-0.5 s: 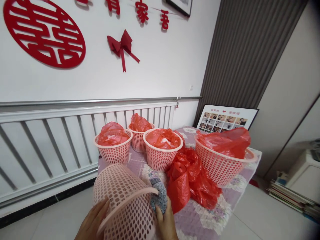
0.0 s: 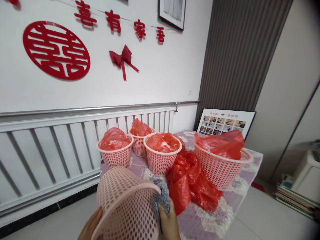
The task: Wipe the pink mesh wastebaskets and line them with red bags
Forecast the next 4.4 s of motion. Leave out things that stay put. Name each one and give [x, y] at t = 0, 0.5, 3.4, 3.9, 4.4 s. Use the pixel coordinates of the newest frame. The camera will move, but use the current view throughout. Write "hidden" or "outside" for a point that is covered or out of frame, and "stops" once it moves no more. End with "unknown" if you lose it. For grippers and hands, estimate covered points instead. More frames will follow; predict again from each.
gray cleaning cloth: hidden [137, 192] [160, 209] [162, 198] [128, 198]

